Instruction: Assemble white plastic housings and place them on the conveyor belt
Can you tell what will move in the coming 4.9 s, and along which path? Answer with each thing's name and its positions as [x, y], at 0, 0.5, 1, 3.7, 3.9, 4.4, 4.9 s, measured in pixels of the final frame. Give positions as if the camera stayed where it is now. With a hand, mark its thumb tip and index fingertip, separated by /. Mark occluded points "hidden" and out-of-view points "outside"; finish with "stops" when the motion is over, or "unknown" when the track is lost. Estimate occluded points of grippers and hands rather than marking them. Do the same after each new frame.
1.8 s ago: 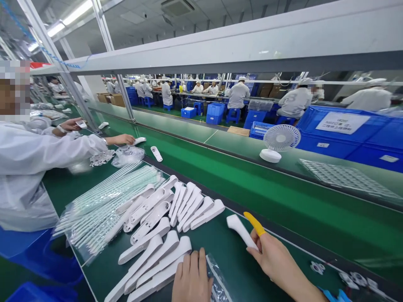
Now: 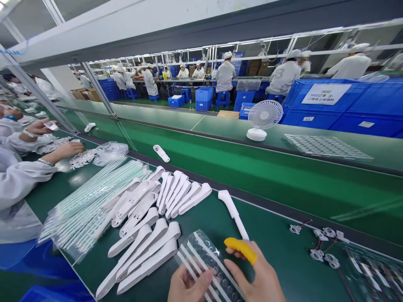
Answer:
white plastic housing: [234, 213] [234, 213] [234, 213] [236, 263] [238, 235] [279, 182] [299, 187]
white plastic housing: [161, 154] [161, 154] [161, 154] [161, 154] [161, 154] [161, 154] [236, 179]
clear plastic sheet with white strips: [204, 273] [204, 268] [225, 268] [216, 255] [216, 255] [217, 255] [212, 258]
right hand: [224, 259]/[225, 256] [224, 266]/[218, 276] [268, 226]/[266, 230] [257, 259]/[248, 244] [258, 234]/[247, 220] [294, 182]/[279, 172] [241, 192]/[245, 193]

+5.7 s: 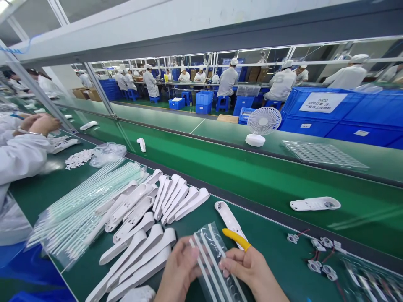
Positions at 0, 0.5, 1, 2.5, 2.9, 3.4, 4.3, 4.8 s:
white plastic housing: [230, 221] [230, 221] [230, 221] [251, 265] [246, 267] [247, 268] [248, 272] [254, 187]
clear plastic sheet with white strips: [215, 267] [207, 262] [207, 262] [220, 255] [220, 255] [220, 255] [220, 255] [221, 260]
left hand: [201, 246]/[202, 240] [218, 264]/[215, 264] [217, 271]/[217, 275] [229, 253]/[220, 257] [231, 263]/[221, 262] [231, 263]/[221, 264] [227, 262]/[217, 260] [204, 223]/[210, 210]
right hand: [220, 256]/[220, 267] [227, 256]/[227, 258] [225, 266]/[220, 274] [264, 255]/[282, 283] [265, 265]/[265, 279] [278, 273]/[270, 278] [263, 277]/[250, 252] [266, 192]/[262, 185]

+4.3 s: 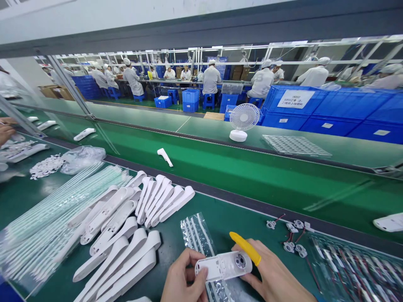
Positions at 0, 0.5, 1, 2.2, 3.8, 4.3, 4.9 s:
white plastic housing: [224, 266] [234, 182] outside stops
white plastic housing: [165, 156] [165, 156] [165, 156] [165, 156] [220, 171] [220, 202] [229, 265]
clear plastic sheet with white strips: [203, 252] [206, 256] [209, 257] [203, 248] [197, 243] [199, 240] [199, 240]
left hand: [209, 258]/[202, 256] [190, 222]/[196, 208] [194, 217]/[196, 209] [206, 239]/[206, 242] [194, 242]/[181, 229] [218, 228]/[217, 222] [227, 236]/[239, 266]
right hand: [245, 265]/[233, 244] [247, 184]/[244, 179] [217, 245]/[214, 243] [216, 244]/[214, 248] [228, 187]/[226, 188] [237, 214]/[230, 205] [245, 243]/[245, 253]

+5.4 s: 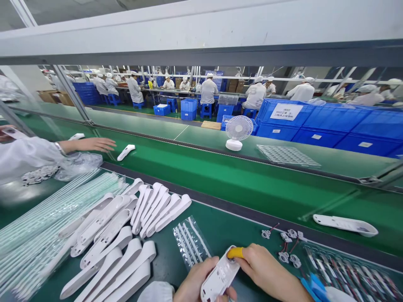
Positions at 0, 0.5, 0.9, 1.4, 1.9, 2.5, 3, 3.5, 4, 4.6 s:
white plastic housing: [220, 276] [219, 277] [222, 277] [223, 275] [223, 276] [223, 281] [236, 189] [356, 229] stops
clear plastic sheet with white strips: [196, 250] [196, 250] [196, 250] [196, 250] [196, 250] [196, 250] [203, 266] [209, 271] [206, 266] [202, 260]
left hand: [209, 253]/[233, 289] [209, 255]/[234, 283] [219, 247]/[230, 278] [215, 247]/[230, 292] [217, 253]/[232, 292] [219, 250]/[233, 284] [176, 236]/[180, 224] [187, 236]/[188, 238] [206, 249]/[204, 249] [209, 253]/[206, 259]
right hand: [235, 254]/[234, 266] [236, 247]/[234, 243] [236, 262]/[224, 247] [238, 259]/[223, 247] [237, 258]/[223, 248] [238, 262]/[221, 253] [249, 193]/[245, 187] [226, 238]/[220, 229] [212, 250]/[215, 257] [217, 240]/[217, 237]

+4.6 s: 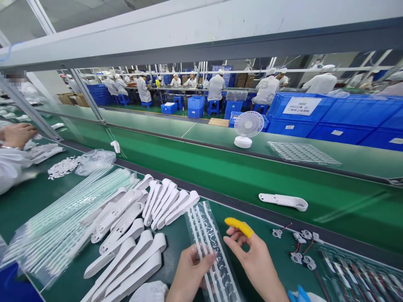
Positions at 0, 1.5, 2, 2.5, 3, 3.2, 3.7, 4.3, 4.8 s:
white plastic housing: [183, 207] [183, 207] [187, 207] [236, 262] [235, 266] [235, 266] [237, 268] [245, 262] [249, 265]
clear plastic sheet with white strips: [211, 253] [214, 259] [227, 266] stops
left hand: [218, 247]/[215, 253] [219, 263]/[213, 283] [179, 212]/[185, 218] [229, 252]/[229, 265] [228, 255]/[228, 269] [225, 256]/[227, 269] [226, 259]/[228, 270] [232, 253]/[233, 266] [234, 256]/[233, 268]
right hand: [225, 235]/[226, 232] [235, 235]/[235, 243] [244, 233]/[244, 239] [254, 248]/[271, 270] [268, 258]/[268, 272] [270, 259]/[270, 273] [270, 261]/[271, 274] [264, 262]/[250, 246] [265, 266]/[249, 249]

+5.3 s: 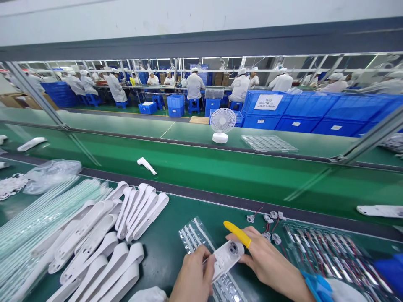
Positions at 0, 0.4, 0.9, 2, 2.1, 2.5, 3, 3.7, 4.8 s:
white plastic housing: [222, 258] [223, 261] [224, 264] [215, 187] [219, 189] stops
white plastic housing: [147, 165] [147, 165] [147, 165] [147, 165] [147, 165] [147, 165] [147, 165] [147, 165] [210, 262]
clear plastic sheet with white strips: [210, 262] [210, 262] [210, 262] [208, 258] [205, 255] [196, 251] [191, 249] [188, 247] [193, 241]
left hand: [213, 251]/[213, 265] [213, 255]/[212, 268] [217, 259]/[213, 273] [183, 228]/[184, 234] [178, 223]/[177, 228] [165, 218]/[164, 216] [196, 241]/[195, 247] [198, 244]/[194, 251] [222, 251]/[222, 251]
right hand: [241, 254]/[226, 243] [241, 255]/[224, 244] [243, 258]/[226, 248] [225, 198]/[221, 188] [220, 223]/[216, 212] [211, 254]/[213, 256] [209, 237]/[207, 235] [209, 218]/[208, 225] unknown

